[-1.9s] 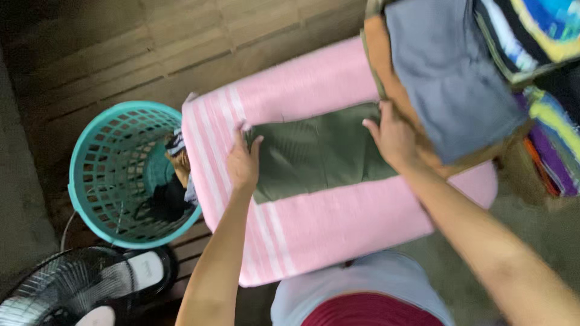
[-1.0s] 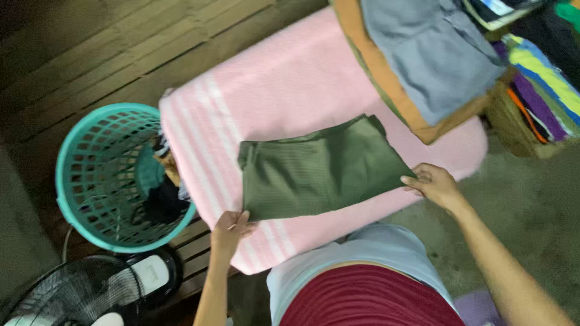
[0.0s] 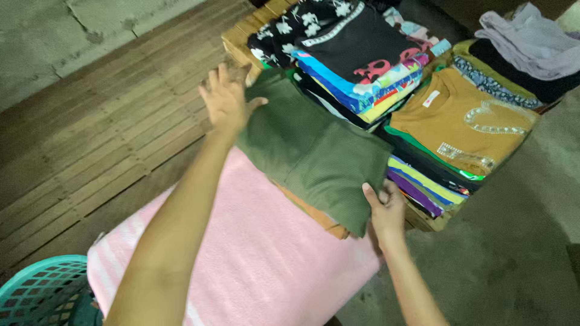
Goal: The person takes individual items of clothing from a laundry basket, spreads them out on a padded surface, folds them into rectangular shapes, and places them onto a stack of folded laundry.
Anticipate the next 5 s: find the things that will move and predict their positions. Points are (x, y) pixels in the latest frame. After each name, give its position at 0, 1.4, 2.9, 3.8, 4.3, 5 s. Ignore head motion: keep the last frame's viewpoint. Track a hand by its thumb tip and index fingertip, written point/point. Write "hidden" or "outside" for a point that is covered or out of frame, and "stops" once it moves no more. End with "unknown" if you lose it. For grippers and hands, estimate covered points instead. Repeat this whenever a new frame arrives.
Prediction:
olive green shorts: (310, 152) hidden (255, 205) stops
purple, black and white striped tank top: outside outside outside (259, 267) (209, 263) (149, 250)
left hand: (270, 97)/(247, 68) (111, 284)/(90, 270) outside (349, 265)/(351, 261) (120, 259)/(134, 245) outside/(30, 293)
right hand: (364, 182)/(373, 175) (110, 275)/(90, 263) (103, 300)/(96, 303) (219, 246)/(215, 240) (227, 254)/(225, 254) (266, 146)/(268, 130)

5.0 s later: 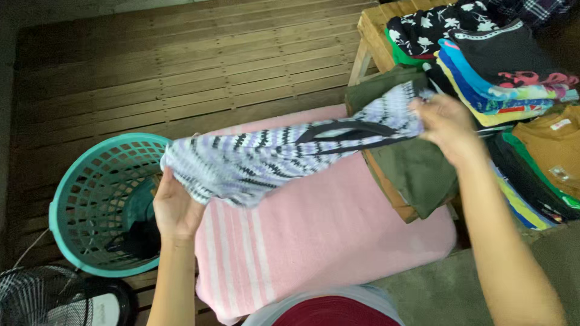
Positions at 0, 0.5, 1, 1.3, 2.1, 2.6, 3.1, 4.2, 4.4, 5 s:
purple, black and white striped tank top: (281, 154) (292, 145) (275, 112) (258, 108) (221, 128) (197, 165) (262, 179) (264, 165) (275, 168) (292, 149)
left hand: (166, 166)/(185, 148) (262, 145)/(274, 127) (252, 117)/(265, 97) (272, 114)/(282, 97) (122, 118)/(101, 100) (286, 207)/(285, 193) (257, 232)/(249, 234) (260, 213)/(252, 218) (272, 220)/(263, 210) (235, 170)/(230, 167)
right hand: (406, 111)/(411, 100) (323, 98)/(313, 87) (327, 99)/(323, 65) (298, 87)/(295, 54) (286, 44)/(279, 34) (287, 76)/(280, 70) (346, 191)/(350, 181) (361, 185)/(360, 180) (370, 192)/(372, 180) (379, 134)/(380, 125)

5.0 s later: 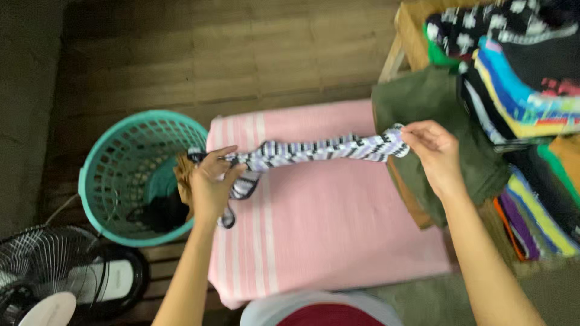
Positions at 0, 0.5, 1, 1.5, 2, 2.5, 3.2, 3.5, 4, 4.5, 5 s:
purple, black and white striped tank top: (304, 152) (297, 137) (298, 95) (310, 197) (306, 188) (309, 184) (297, 189) (297, 189) (303, 188) (298, 198) (306, 192)
left hand: (244, 170)/(239, 167) (188, 120)/(182, 114) (208, 100)/(204, 98) (280, 253)/(278, 247) (272, 204)/(263, 201) (259, 212)/(278, 190) (204, 250)/(205, 243) (215, 252)/(210, 244) (212, 230)/(206, 220) (282, 221)/(274, 212) (278, 184)/(271, 168)
right hand: (402, 140)/(404, 130) (425, 90)/(426, 78) (421, 57)/(419, 51) (388, 224)/(388, 221) (371, 189)/(376, 185) (323, 209)/(323, 183) (315, 215)/(315, 188) (316, 215)/(316, 187) (328, 213)/(328, 185) (363, 195)/(364, 191) (367, 167)/(361, 156)

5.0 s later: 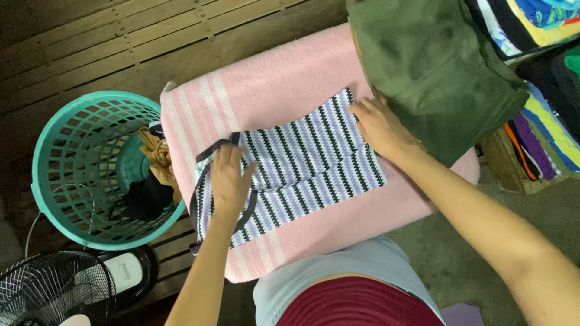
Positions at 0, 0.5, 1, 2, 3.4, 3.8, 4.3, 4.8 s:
purple, black and white striped tank top: (292, 168) (292, 163) (288, 180) (293, 183) (281, 190) (309, 188) (305, 185) (312, 170)
left hand: (257, 166)/(244, 149) (246, 132)/(236, 122) (264, 208)/(266, 197) (193, 189)/(180, 188) (176, 215)/(211, 193) (235, 199)/(266, 190) (306, 195)/(285, 164) (320, 195)/(288, 160)
right hand: (361, 125)/(352, 112) (345, 83)/(339, 83) (361, 147)/(376, 134) (370, 147)/(382, 141) (337, 166)/(334, 149) (286, 205)/(291, 170) (316, 172)/(308, 148) (324, 171)/(335, 136)

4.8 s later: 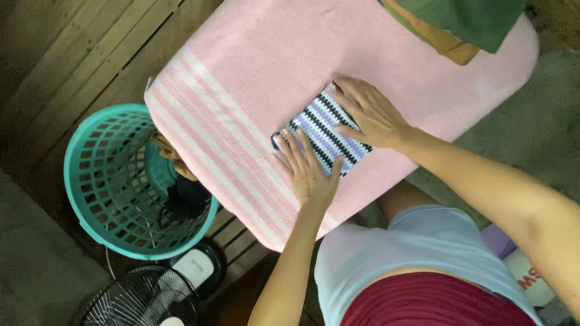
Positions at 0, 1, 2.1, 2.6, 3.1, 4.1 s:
purple, black and white striped tank top: (323, 132) outside hidden outside outside hidden
left hand: (341, 155)/(294, 131) outside outside outside outside outside
right hand: (336, 129)/(335, 86) outside outside outside outside outside

